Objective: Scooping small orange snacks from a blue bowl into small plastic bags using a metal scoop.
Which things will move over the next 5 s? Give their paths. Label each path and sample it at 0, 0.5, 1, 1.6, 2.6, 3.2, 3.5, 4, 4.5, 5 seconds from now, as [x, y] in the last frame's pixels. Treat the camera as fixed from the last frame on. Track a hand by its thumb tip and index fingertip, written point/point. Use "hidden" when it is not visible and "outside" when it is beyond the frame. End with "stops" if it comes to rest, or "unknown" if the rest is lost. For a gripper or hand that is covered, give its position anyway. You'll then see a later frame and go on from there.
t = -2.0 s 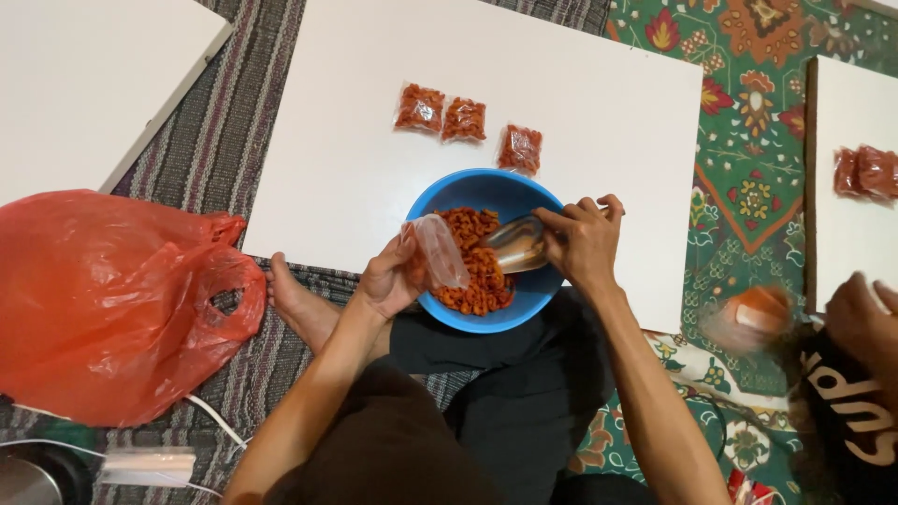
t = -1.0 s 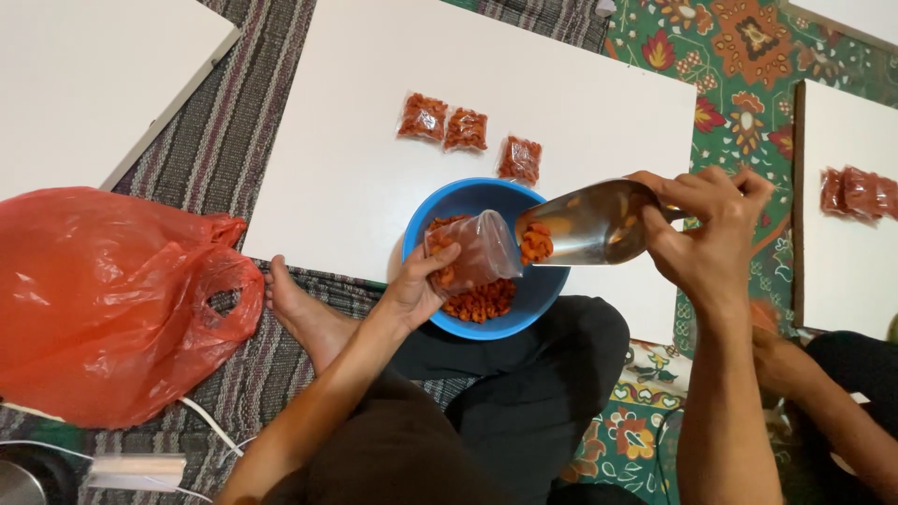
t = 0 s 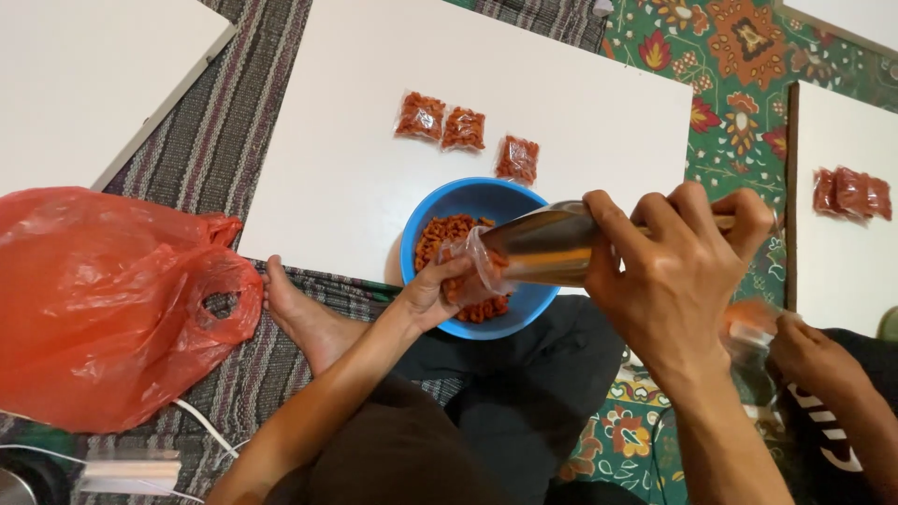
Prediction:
metal scoop: [554, 244] [530, 248] [534, 236] stops
small clear plastic bag: [470, 268] [472, 265] [477, 255] [487, 253] [482, 260] [499, 260] [496, 266] stops
left hand: [467, 263]/[486, 244] [467, 266]/[466, 251] [477, 262]/[476, 238] [481, 264]/[478, 249] [476, 256]/[469, 240] [487, 254]/[466, 223] [516, 265]/[502, 263] [480, 259]/[471, 259] [498, 271]/[485, 253] [476, 265]/[479, 264]
right hand: [610, 202]/[591, 189] [559, 258]/[560, 222] [508, 270]/[516, 264] [484, 278]/[496, 267] [488, 279]/[489, 271] [519, 269]/[531, 263] [492, 283]/[508, 267] [501, 255]/[495, 266] [504, 274]/[510, 262] [512, 293]/[510, 288]

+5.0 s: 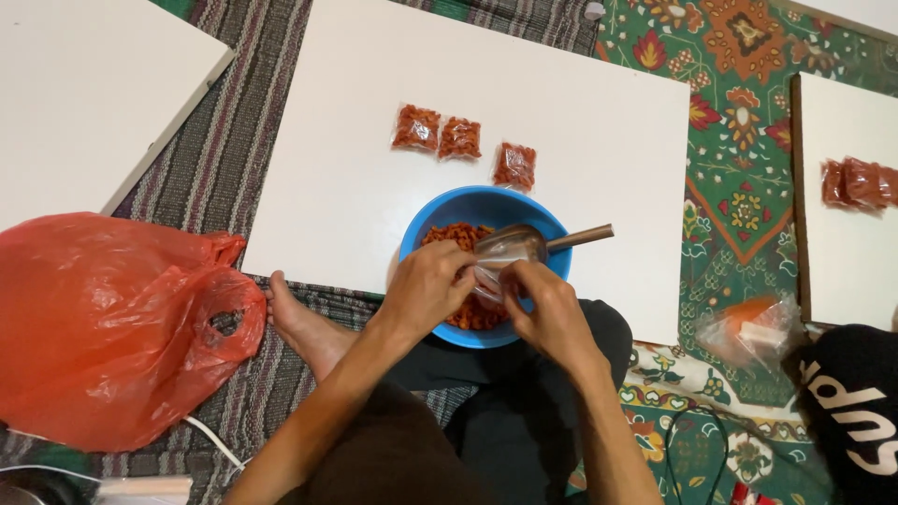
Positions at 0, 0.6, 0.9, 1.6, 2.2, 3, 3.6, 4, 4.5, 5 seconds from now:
metal scoop: [522, 243] [522, 243] [522, 243] [520, 246] [509, 244] [493, 258] [597, 221] [585, 216] [570, 221] [580, 225]
small clear plastic bag: [490, 275] [490, 275] [484, 268] [473, 254] [437, 244] [431, 243] [461, 241] [475, 255] stops
left hand: [469, 269]/[472, 268] [479, 272]/[486, 261] [479, 262]/[478, 242] [441, 228]/[460, 226] [403, 222]/[427, 224] [399, 223]/[423, 223] [431, 236]/[449, 220] [448, 251]/[468, 239] stops
right hand: [507, 295]/[503, 290] [491, 281]/[497, 263] [509, 263]/[509, 265] [560, 236]/[554, 221] [533, 234]/[528, 223] [517, 243]/[513, 234] [647, 219]/[656, 177] [628, 204]/[637, 172] [619, 202]/[623, 177] [634, 220]/[646, 185]

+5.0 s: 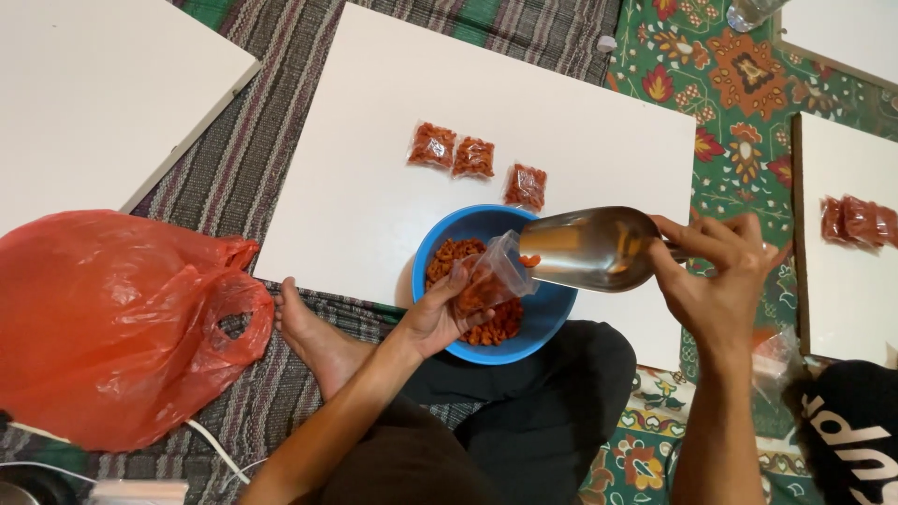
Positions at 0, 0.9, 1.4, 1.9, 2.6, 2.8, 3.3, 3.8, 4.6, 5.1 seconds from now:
metal scoop: [599, 250] [535, 281] [543, 271] stops
small clear plastic bag: [491, 276] [480, 278] [494, 279] [491, 282] [490, 281] [491, 274] [492, 280] [508, 289] [509, 267] [494, 277]
left hand: [461, 271]/[487, 257] [470, 274]/[476, 262] [482, 289]/[491, 276] [487, 290]/[487, 277] [489, 297]/[488, 269] [490, 293]/[491, 263] [490, 302]/[492, 266] [498, 319]/[506, 259] [474, 256]/[476, 265] [479, 276]/[489, 273]
right hand: [648, 247]/[660, 214] [550, 304]/[561, 272] [490, 281]/[497, 272] [505, 287]/[503, 286] [508, 290]/[541, 246] [508, 288]/[523, 275] [520, 287]/[513, 280] [538, 310]/[542, 266] [524, 280]/[508, 248] [517, 295]/[505, 270]

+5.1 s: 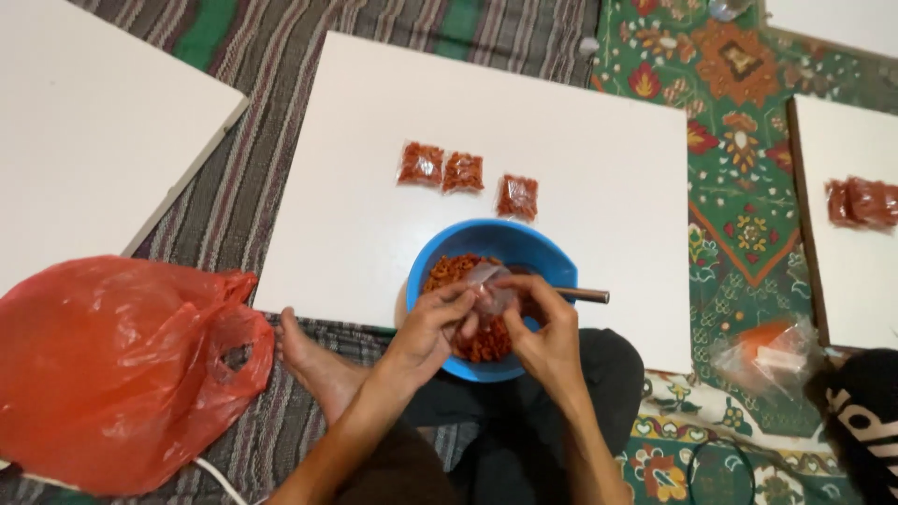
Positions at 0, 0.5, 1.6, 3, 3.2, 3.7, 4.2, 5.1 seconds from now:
metal scoop: [533, 283] [533, 283] [533, 283] [508, 286] [511, 285] [534, 284] [590, 268] [550, 280]
small clear plastic bag: [485, 292] [485, 296] [488, 295] [437, 296] [435, 297] [438, 285] [480, 293] [479, 301]
left hand: [471, 291]/[482, 287] [496, 304]/[488, 286] [448, 258]/[475, 263] [400, 260]/[430, 265] [399, 260]/[433, 262] [404, 262]/[431, 268] [451, 275]/[475, 272] [452, 282]/[491, 290]
right hand: [509, 308]/[495, 284] [507, 308]/[490, 293] [511, 314]/[485, 287] [523, 274]/[521, 264] [537, 271]/[530, 262] [563, 271]/[565, 265] [630, 250]/[638, 232] [608, 244]/[595, 244]

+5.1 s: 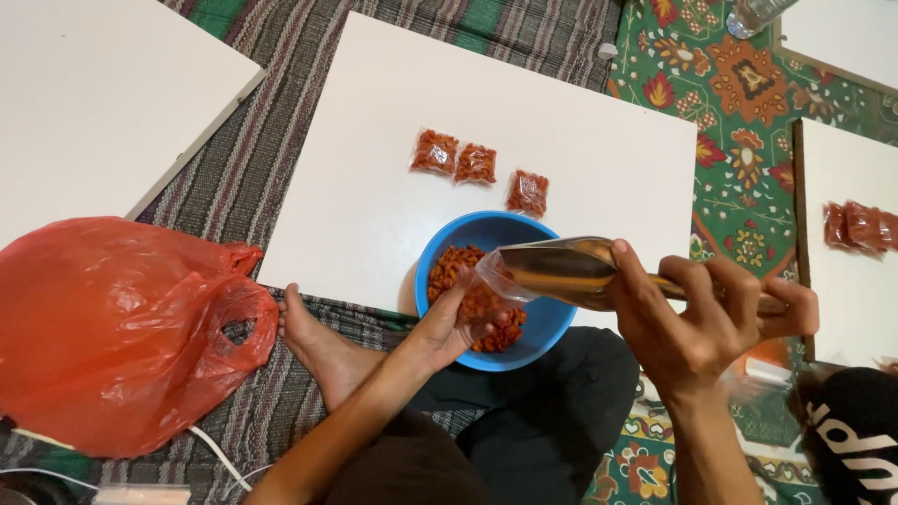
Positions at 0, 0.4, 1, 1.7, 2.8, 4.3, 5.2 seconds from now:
metal scoop: [572, 272] [560, 271] [540, 290] stops
left hand: [466, 270]/[502, 282] [463, 265]/[480, 280] [469, 276]/[495, 268] [474, 274]/[487, 275] [491, 305]/[497, 287] [461, 263]/[508, 269] [456, 261]/[489, 265]
right hand: [630, 242]/[620, 240] [598, 274]/[603, 255] [487, 281]/[475, 284] [507, 298]/[524, 268] [521, 327]/[559, 273] [488, 305]/[490, 291] [519, 308]/[524, 304]

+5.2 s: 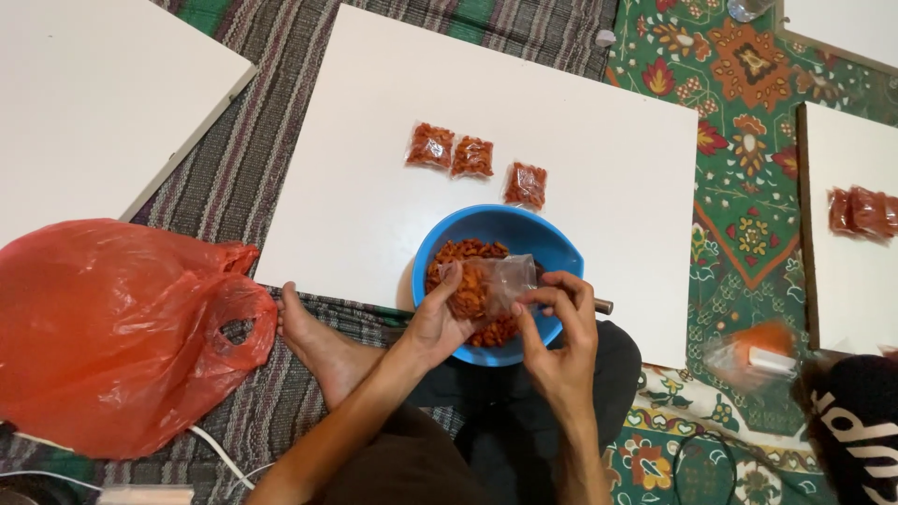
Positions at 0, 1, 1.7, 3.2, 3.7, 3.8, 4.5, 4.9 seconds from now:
metal scoop: [540, 285] [540, 285] [521, 282] [516, 280] [498, 274] [497, 274] [580, 266] [602, 251]
small clear plastic bag: [488, 286] [484, 300] [433, 285] [427, 284] [427, 282] [428, 282] [474, 284] [468, 279]
left hand: [452, 257]/[486, 260] [450, 247]/[479, 262] [398, 241]/[413, 262] [393, 242]/[403, 268] [395, 245]/[404, 270] [394, 246]/[404, 270] [440, 259]/[469, 254] [435, 253]/[467, 248]
right hand: [516, 303]/[520, 299] [515, 296]/[536, 260] [544, 299]/[563, 273] [549, 276]/[540, 261] [531, 272]/[522, 256] [533, 273]/[524, 256] [643, 256]/[640, 227] [678, 248]/[684, 222]

